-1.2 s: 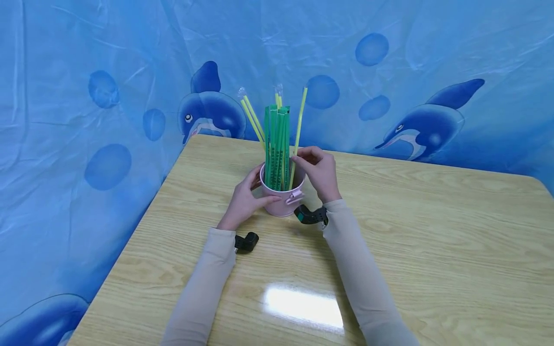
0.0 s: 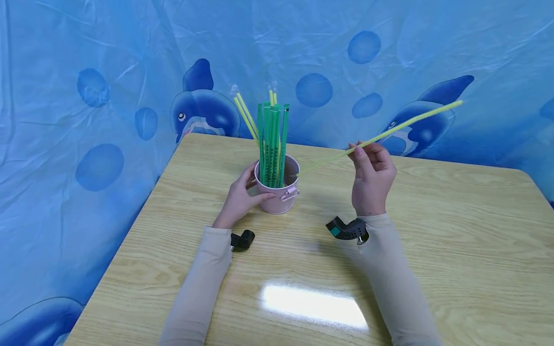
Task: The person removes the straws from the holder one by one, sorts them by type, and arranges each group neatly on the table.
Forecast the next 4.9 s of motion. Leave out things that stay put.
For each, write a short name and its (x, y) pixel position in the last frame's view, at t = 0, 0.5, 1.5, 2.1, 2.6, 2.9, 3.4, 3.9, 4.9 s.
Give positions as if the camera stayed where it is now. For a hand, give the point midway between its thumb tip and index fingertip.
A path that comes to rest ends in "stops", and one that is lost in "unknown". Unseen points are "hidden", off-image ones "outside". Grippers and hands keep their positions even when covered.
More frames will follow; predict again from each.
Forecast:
yellow wrapped straw: (375, 139) (376, 164) (316, 213) stops
right hand: (363, 147) (373, 168) (319, 210) (319, 211) (319, 211) (319, 211) (320, 206) (321, 173) (285, 90)

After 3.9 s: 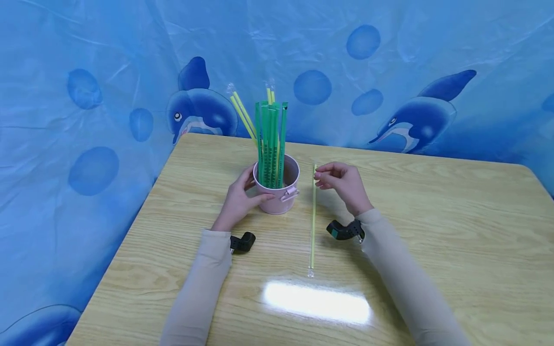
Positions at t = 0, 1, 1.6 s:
right hand: (321, 172) (283, 88) (273, 96)

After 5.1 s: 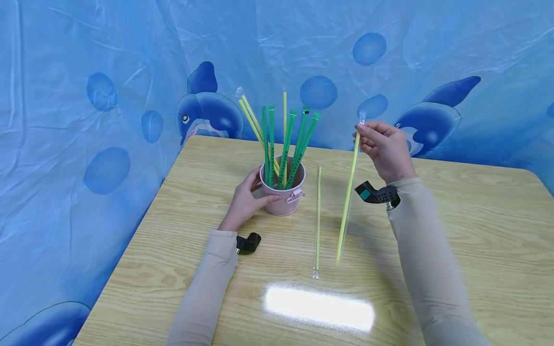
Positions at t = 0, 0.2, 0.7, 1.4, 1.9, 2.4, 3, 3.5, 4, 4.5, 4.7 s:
yellow wrapped straw: (348, 197) (346, 205) (338, 220) (327, 223) (326, 222) (329, 223) (324, 222) stops
right hand: (363, 126) (358, 136) (348, 158) (335, 170) (331, 170) (329, 171) (330, 173) (332, 172) (338, 170) (345, 168) (347, 167)

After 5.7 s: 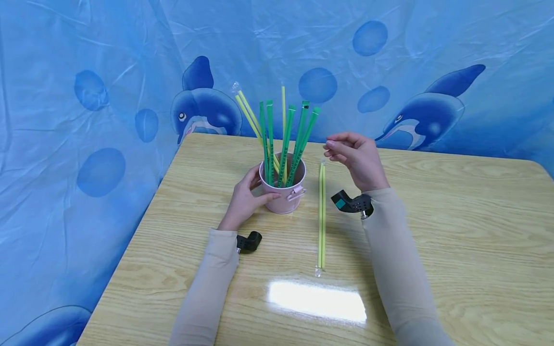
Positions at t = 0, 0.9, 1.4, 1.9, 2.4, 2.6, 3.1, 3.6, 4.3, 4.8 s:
yellow wrapped straw: (284, 135) (284, 135) (279, 137) (278, 136) (274, 137) (272, 138) (282, 137) (308, 140) (353, 137) (424, 133)
right hand: (332, 141) (295, 126) (285, 129) (282, 130) (276, 133) (274, 136) (286, 138) (312, 141) (354, 139) (416, 137)

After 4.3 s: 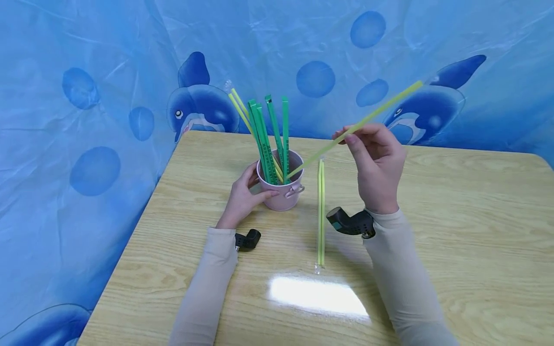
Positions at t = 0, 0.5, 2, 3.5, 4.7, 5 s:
yellow wrapped straw: (351, 132) (425, 127) (333, 213) (329, 210) (325, 210) (323, 212)
right hand: (352, 134) (416, 131) (336, 193) (332, 190) stops

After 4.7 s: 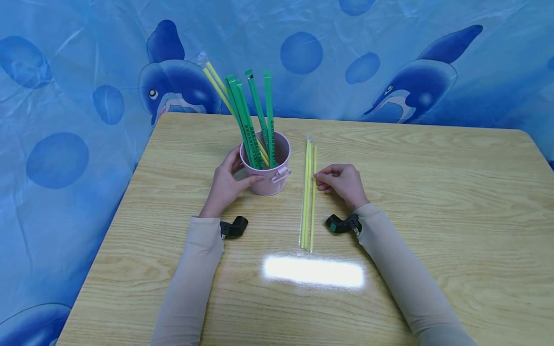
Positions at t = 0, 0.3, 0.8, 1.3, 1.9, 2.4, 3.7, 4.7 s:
yellow wrapped straw: (237, 111) (237, 111) (237, 111) (237, 111) (237, 111) (237, 111) (236, 122) (274, 108)
yellow wrapped straw: (234, 113) (234, 113) (234, 113) (234, 113) (234, 113) (234, 113) (231, 124) (266, 109)
right hand: (320, 175) (322, 172) (322, 171) (311, 154) (275, 135) (260, 130) (254, 143) (275, 138)

